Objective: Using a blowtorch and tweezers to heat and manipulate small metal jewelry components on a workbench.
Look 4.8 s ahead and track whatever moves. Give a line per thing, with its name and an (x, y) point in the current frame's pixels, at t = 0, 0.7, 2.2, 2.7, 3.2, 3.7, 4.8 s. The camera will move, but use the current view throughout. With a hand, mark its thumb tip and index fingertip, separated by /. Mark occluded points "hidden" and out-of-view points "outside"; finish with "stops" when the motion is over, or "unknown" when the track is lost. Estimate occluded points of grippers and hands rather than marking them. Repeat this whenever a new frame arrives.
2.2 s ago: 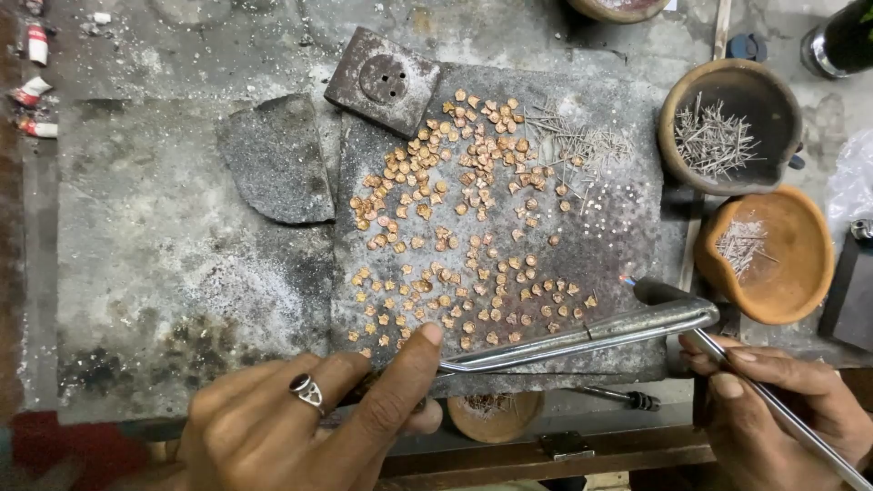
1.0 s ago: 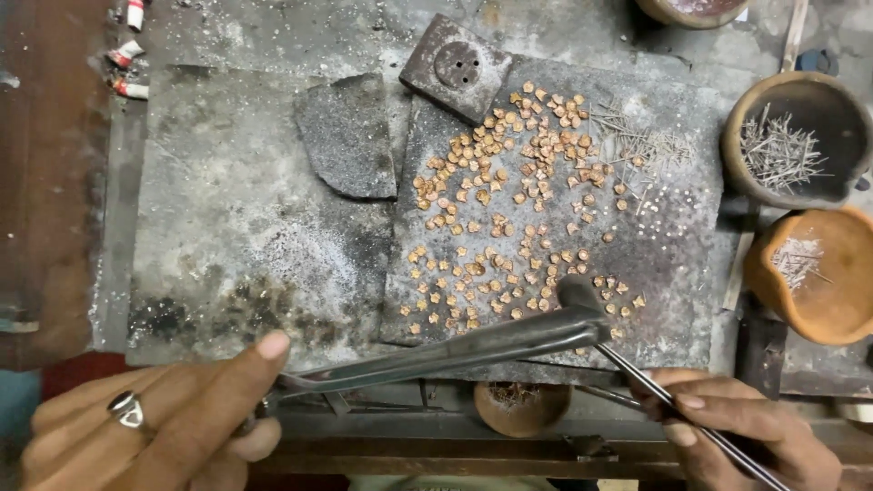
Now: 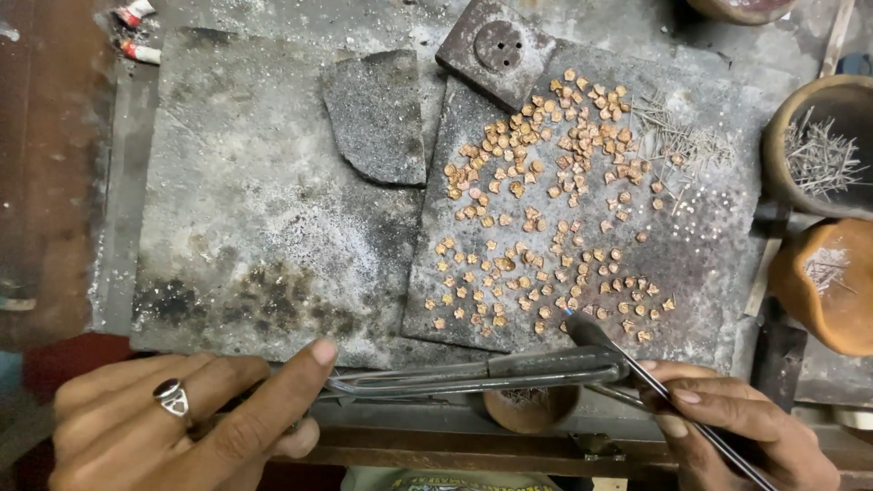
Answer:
metal blowtorch: (457, 378) (456, 373) (370, 326) (386, 322) (334, 295) hidden (499, 248)
long steel tweezers: (682, 413) (680, 411) (676, 421) (671, 415) (817, 391) (870, 283) outside
left hand: (328, 369)/(328, 345) (335, 370)/(328, 343) (218, 455)/(202, 320) (219, 454)/(212, 310) (200, 344)/(168, 341) unknown
right hand: (665, 411)/(674, 390) (670, 417)/(675, 392) (644, 425)/(667, 397) (647, 422)/(669, 396) (784, 376)/(808, 365) (789, 272)/(823, 245) (850, 192)/(848, 150)

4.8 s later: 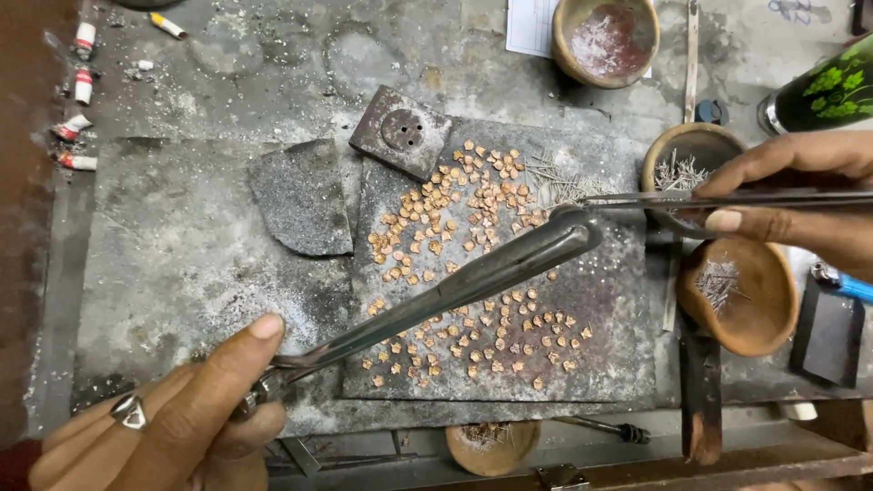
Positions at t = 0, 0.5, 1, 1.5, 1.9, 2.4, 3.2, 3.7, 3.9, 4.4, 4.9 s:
metal blowtorch: (416, 310) (420, 314) (455, 339) (458, 342) (470, 350) (476, 338) (511, 345) (539, 344) (542, 347) (554, 351) (564, 353)
long steel tweezers: (730, 200) (742, 235) (753, 333) (740, 347) (738, 365) (725, 365) (731, 417) (734, 419) (732, 421) stops
left hand: (247, 392)/(270, 324) (254, 383)/(271, 324) (275, 416)/(311, 343) (299, 378)/(318, 339) (286, 395)/(322, 348) (332, 377)/(334, 346) (380, 384)/(389, 347) (433, 392)/(435, 344) (438, 387)/(442, 348) (451, 377)/(453, 347) (464, 385)/(465, 349)
right hand: (714, 222)/(706, 189) (753, 259)/(731, 235) (796, 357)/(767, 322) (757, 367)/(744, 339) (747, 375)/(753, 349) (708, 370)/(727, 356) (697, 390)/(720, 396) (700, 379)/(719, 392) (700, 382)/(721, 397) stops

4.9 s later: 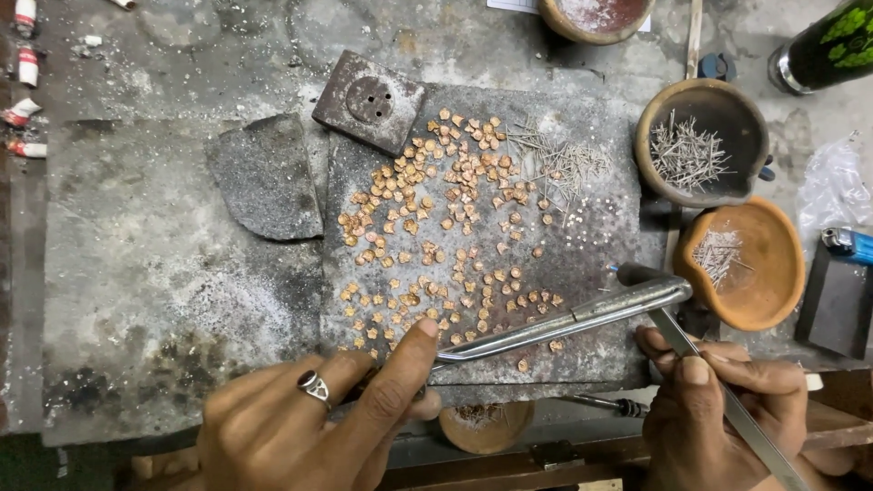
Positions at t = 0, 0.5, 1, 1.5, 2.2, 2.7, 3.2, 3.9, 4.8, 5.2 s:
metal blowtorch: (543, 331) (543, 329) (543, 332) (420, 344) (318, 455) (322, 452) (330, 449) (330, 446) (292, 378) (314, 343)
long steel tweezers: (726, 400) (723, 396) (722, 398) (690, 387) (596, 426) (594, 424) (594, 425) (592, 424) (575, 415) (573, 422)
left hand: (436, 368)/(436, 330) (446, 383)/(437, 334) (440, 384)/(437, 333) (262, 437)/(258, 370) (137, 472)/(165, 453) (169, 477)/(179, 450) (195, 488)/(192, 445) (196, 474)/(192, 441) outside/(78, 411) (112, 439)/(97, 384)
right hand: (703, 359)/(716, 374) (706, 361)/(716, 373) (705, 362)/(713, 374) (720, 419)/(678, 394) (579, 430)/(590, 422) (575, 425)/(588, 417) (575, 425)/(585, 418) (574, 427)/(585, 419) (571, 433)/(583, 414) (551, 431)/(567, 410)

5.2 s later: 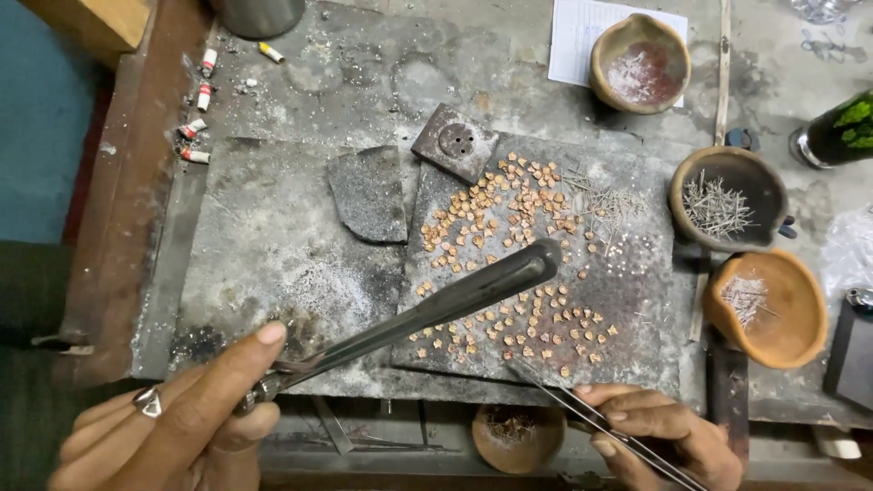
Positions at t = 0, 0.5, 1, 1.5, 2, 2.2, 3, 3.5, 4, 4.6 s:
metal blowtorch: (409, 322) (476, 323) (530, 313) (546, 307) (548, 306) (548, 303) (554, 304) (526, 302) (385, 401) (407, 412)
long steel tweezers: (611, 431) (782, 415) (785, 376) (769, 390) (759, 386) (752, 380) (754, 383) (742, 377) (619, 414) (620, 421)
left hand: (257, 373)/(262, 325) (336, 367)/(335, 323) (405, 348)/(418, 308) (450, 344)/(451, 297) (459, 343)/(461, 301) (463, 344)/(464, 297) (466, 335)/(471, 301) (421, 350)/(425, 307) (268, 467)/(257, 395) (294, 436)/(294, 408)
right hand: (591, 440)/(607, 419) (766, 414)/(783, 406) (774, 382)/(786, 362) (724, 364)/(748, 357) (704, 352)/(727, 350) (703, 352)/(725, 350) (703, 352)/(725, 350) (708, 356)/(728, 354) (624, 438)/(631, 421) (611, 432)/(623, 420)

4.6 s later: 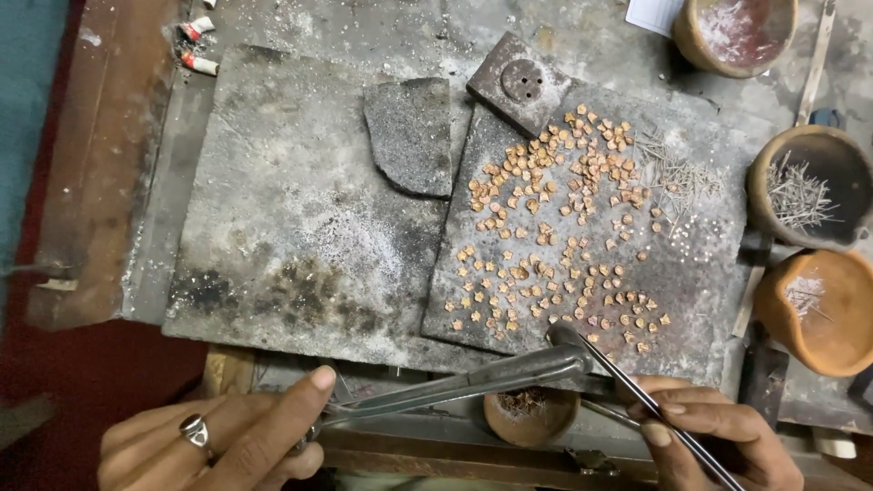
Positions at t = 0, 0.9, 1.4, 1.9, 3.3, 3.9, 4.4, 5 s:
metal blowtorch: (443, 389) (447, 386) (442, 383) (442, 383) (407, 346) (483, 299) (521, 297) (627, 306)
long steel tweezers: (662, 413) (658, 417) (656, 416) (656, 416) (653, 411) (709, 428) (717, 430) (842, 409)
left hand: (314, 403)/(319, 375) (310, 403)/(326, 373) (314, 403)/(327, 372) (317, 407)/(326, 371) (277, 445)/(259, 341) (322, 413)/(342, 292) (334, 340)/(361, 278) (459, 332)/(483, 284)
right hand: (649, 423)/(666, 413) (643, 419)/(656, 409) (642, 419)/(655, 408) (643, 417)/(655, 409) (632, 422)/(656, 401) (701, 446)/(729, 422) (705, 437)/(719, 422) (841, 429)/(854, 412)

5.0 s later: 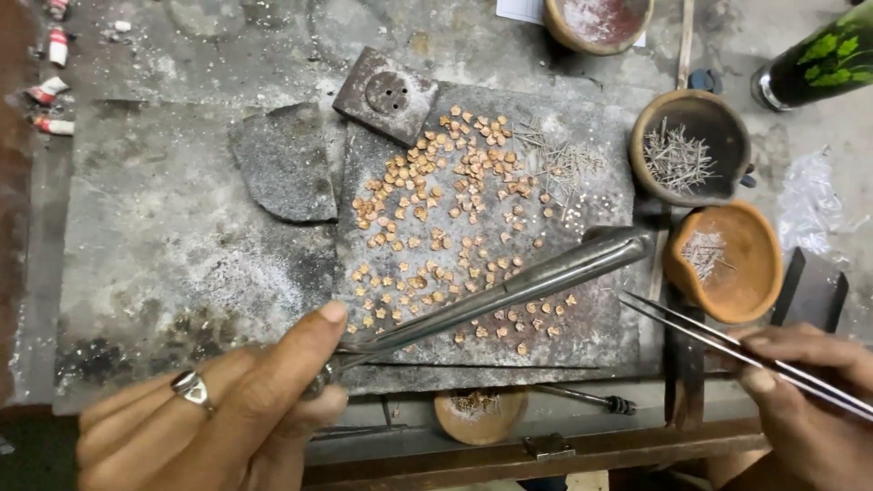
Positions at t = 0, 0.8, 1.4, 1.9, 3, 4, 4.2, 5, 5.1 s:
metal blowtorch: (484, 301) (519, 312) (545, 302) (533, 299) (547, 309) (550, 306) (549, 308) (483, 306) (452, 307)
long steel tweezers: (747, 355) (744, 317) (743, 382) (727, 376) (737, 386) (735, 379) (735, 379) (722, 365) (728, 361)
left hand: (321, 357)/(331, 306) (404, 360)/(409, 306) (437, 346)/(436, 299) (422, 351)/(424, 300) (431, 348)/(438, 305) (448, 349)/(451, 302) (451, 347)/(451, 303) (315, 347)/(346, 312) (262, 363)/(308, 313)
right hand: (748, 374)/(758, 355) (757, 334)/(753, 302) (698, 355)/(725, 357) (690, 368)/(702, 352) (701, 358)/(715, 350) (685, 350)/(700, 338) (684, 350)/(698, 338) (687, 348)/(703, 338) (696, 346)/(712, 332)

